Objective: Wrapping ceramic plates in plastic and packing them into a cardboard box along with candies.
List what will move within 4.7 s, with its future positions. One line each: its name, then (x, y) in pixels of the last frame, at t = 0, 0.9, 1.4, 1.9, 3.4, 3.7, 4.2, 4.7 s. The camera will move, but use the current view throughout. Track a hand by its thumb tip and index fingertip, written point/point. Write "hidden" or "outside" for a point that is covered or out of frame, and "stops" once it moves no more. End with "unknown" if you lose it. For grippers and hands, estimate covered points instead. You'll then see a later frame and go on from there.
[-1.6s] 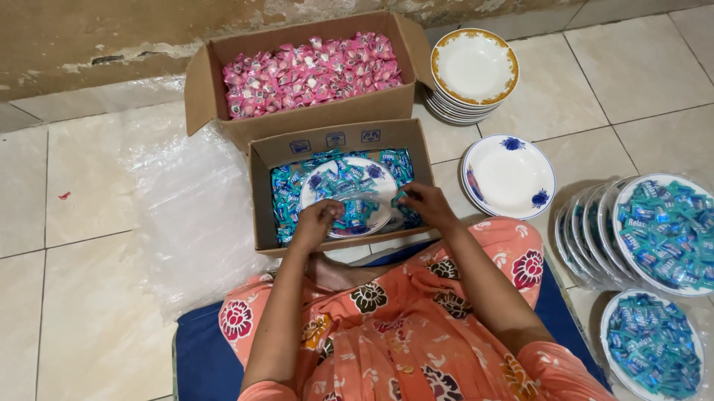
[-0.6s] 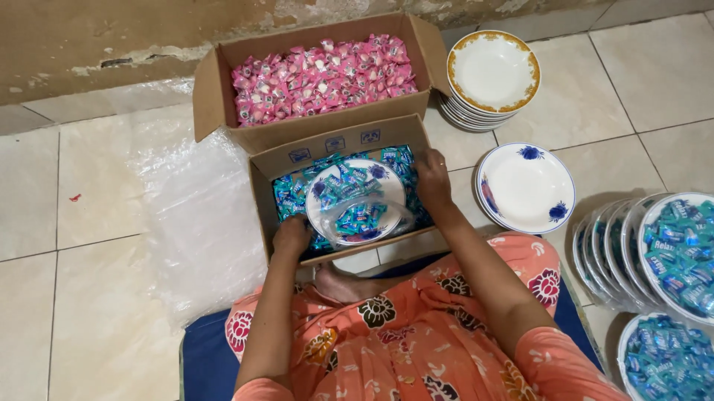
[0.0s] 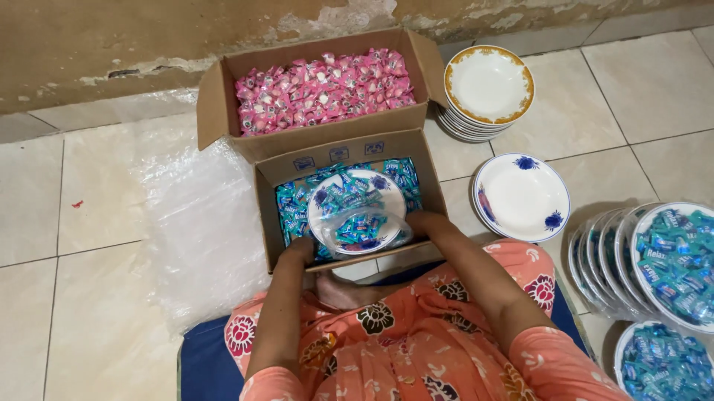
left hand: (312, 256)/(307, 247) (304, 236)/(303, 239) (297, 232)/(302, 233) (338, 239)/(344, 229) (307, 254)/(307, 255) (299, 242)/(309, 241) (302, 227)/(300, 218) (349, 239)/(350, 225)
right hand: (405, 227)/(409, 230) (410, 225)/(412, 227) (414, 211)/(411, 207) (409, 214)/(412, 210) (410, 224)/(414, 235) (422, 213)/(407, 206) (421, 215)/(413, 202) (382, 228)/(376, 221)

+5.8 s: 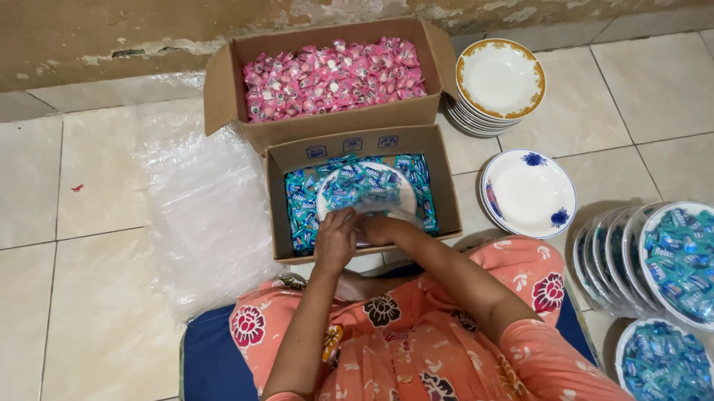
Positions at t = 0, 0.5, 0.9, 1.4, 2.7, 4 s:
left hand: (352, 227)/(359, 216) (353, 227)/(359, 215) (353, 227)/(358, 215) (353, 227)/(360, 213) (318, 247)/(321, 229) (312, 223)/(314, 210)
right hand: (354, 235)/(364, 235) (352, 231)/(358, 227) (349, 224)/(351, 216) (364, 230)/(364, 212) (414, 198)/(410, 189) (430, 203)/(430, 190)

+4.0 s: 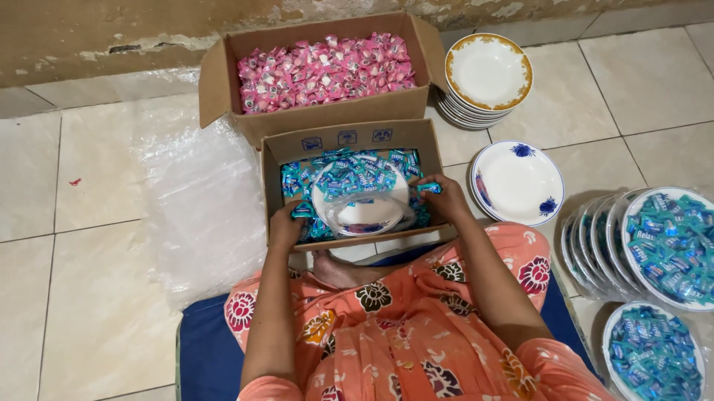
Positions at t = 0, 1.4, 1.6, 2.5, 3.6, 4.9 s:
left hand: (302, 217)/(304, 204) (352, 226)/(357, 202) (325, 210)/(326, 194) (312, 240)/(309, 236) (312, 237)/(309, 235) (322, 241)/(316, 236)
right hand: (420, 195)/(420, 181) (404, 197)/(399, 190) (413, 195)/(409, 188) (405, 224)/(412, 224) (392, 224)/(377, 207) (419, 223)/(419, 220)

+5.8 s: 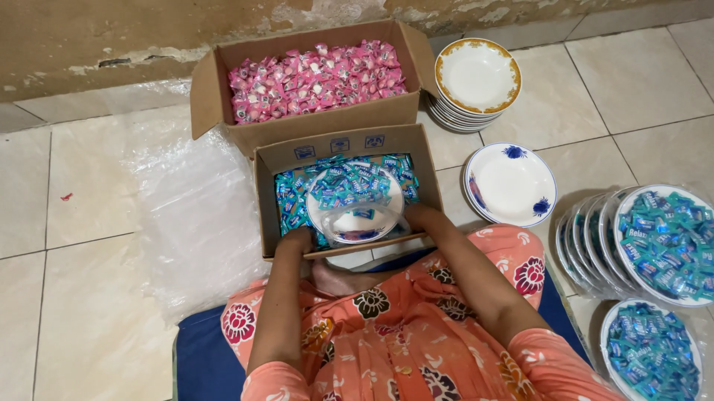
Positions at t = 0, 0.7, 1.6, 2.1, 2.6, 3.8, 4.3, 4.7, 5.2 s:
left hand: (311, 247)/(306, 245) (308, 245)/(305, 243) (337, 230)/(337, 215) (338, 228)/(342, 213) (319, 250)/(310, 233) (299, 228)/(298, 220) (304, 251)/(301, 247) (310, 244)/(312, 240) (291, 226)/(287, 216)
right hand: (410, 226)/(411, 226) (422, 208)/(419, 202) (386, 224)/(381, 214) (382, 206)/(367, 196) (401, 206)/(400, 205) (405, 191)/(407, 188) (409, 197)/(407, 183) (372, 225)/(370, 209) (402, 206)/(406, 203)

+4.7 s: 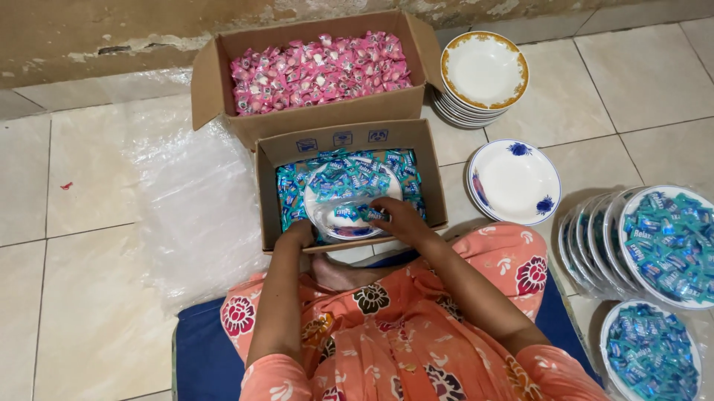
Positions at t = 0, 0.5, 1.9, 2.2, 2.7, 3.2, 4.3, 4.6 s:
left hand: (310, 239)/(311, 235) (291, 221)/(287, 211) (308, 247)/(306, 247) (302, 239)/(301, 237) (299, 212)/(296, 200) (330, 218)/(340, 203) (304, 230)/(305, 224) (298, 231)/(306, 224)
right hand: (372, 221)/(370, 205) (402, 202)/(406, 199) (395, 223)/(394, 215) (397, 203)/(396, 207) (406, 204)/(399, 190) (390, 208)/(388, 200) (399, 213)/(400, 215) (409, 205)/(405, 205)

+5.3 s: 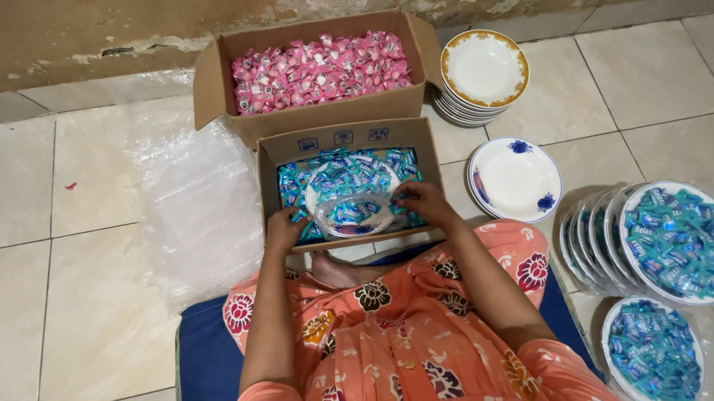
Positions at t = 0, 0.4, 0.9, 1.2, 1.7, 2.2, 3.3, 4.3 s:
left hand: (308, 220)/(303, 217) (342, 221)/(337, 211) (312, 202)/(313, 201) (316, 239)/(307, 222) (307, 234)/(308, 231) (306, 236)/(303, 234) (308, 218)/(314, 216) (311, 241)/(301, 210)
right hand: (398, 206)/(394, 194) (382, 209)/(370, 198) (405, 187)/(403, 185) (412, 222)/(404, 224) (408, 234)/(410, 216) (419, 231)/(415, 229) (387, 213)/(378, 212) (397, 205)/(410, 220)

